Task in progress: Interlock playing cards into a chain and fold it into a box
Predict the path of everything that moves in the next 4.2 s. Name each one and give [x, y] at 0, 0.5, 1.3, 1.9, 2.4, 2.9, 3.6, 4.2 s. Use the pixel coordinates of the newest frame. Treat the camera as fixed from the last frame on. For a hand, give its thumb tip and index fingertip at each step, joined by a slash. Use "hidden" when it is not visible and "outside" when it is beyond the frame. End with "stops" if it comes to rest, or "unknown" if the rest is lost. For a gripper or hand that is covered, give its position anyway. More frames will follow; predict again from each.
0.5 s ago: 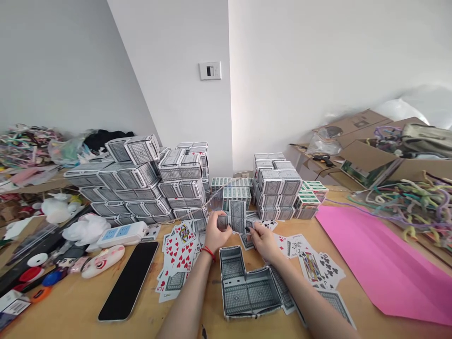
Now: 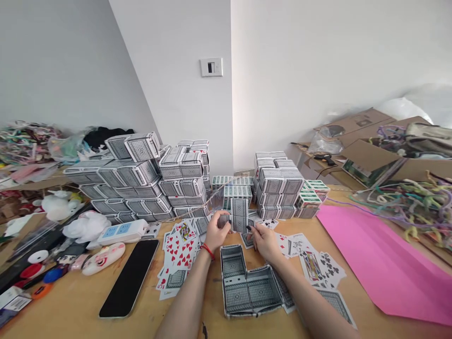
interlocked playing card chain: [238, 218] [238, 218] [233, 222] [232, 221] [231, 224] stops
left hand: [230, 223]/[230, 217] [232, 221]/[230, 219] [227, 218]/[217, 202] [229, 217]/[230, 212] [235, 221]/[234, 217] stops
right hand: [251, 228]/[251, 238] [250, 228]/[249, 240] [256, 227]/[248, 220] [246, 226]/[243, 228] [246, 226]/[243, 230] [247, 229]/[245, 232] stops

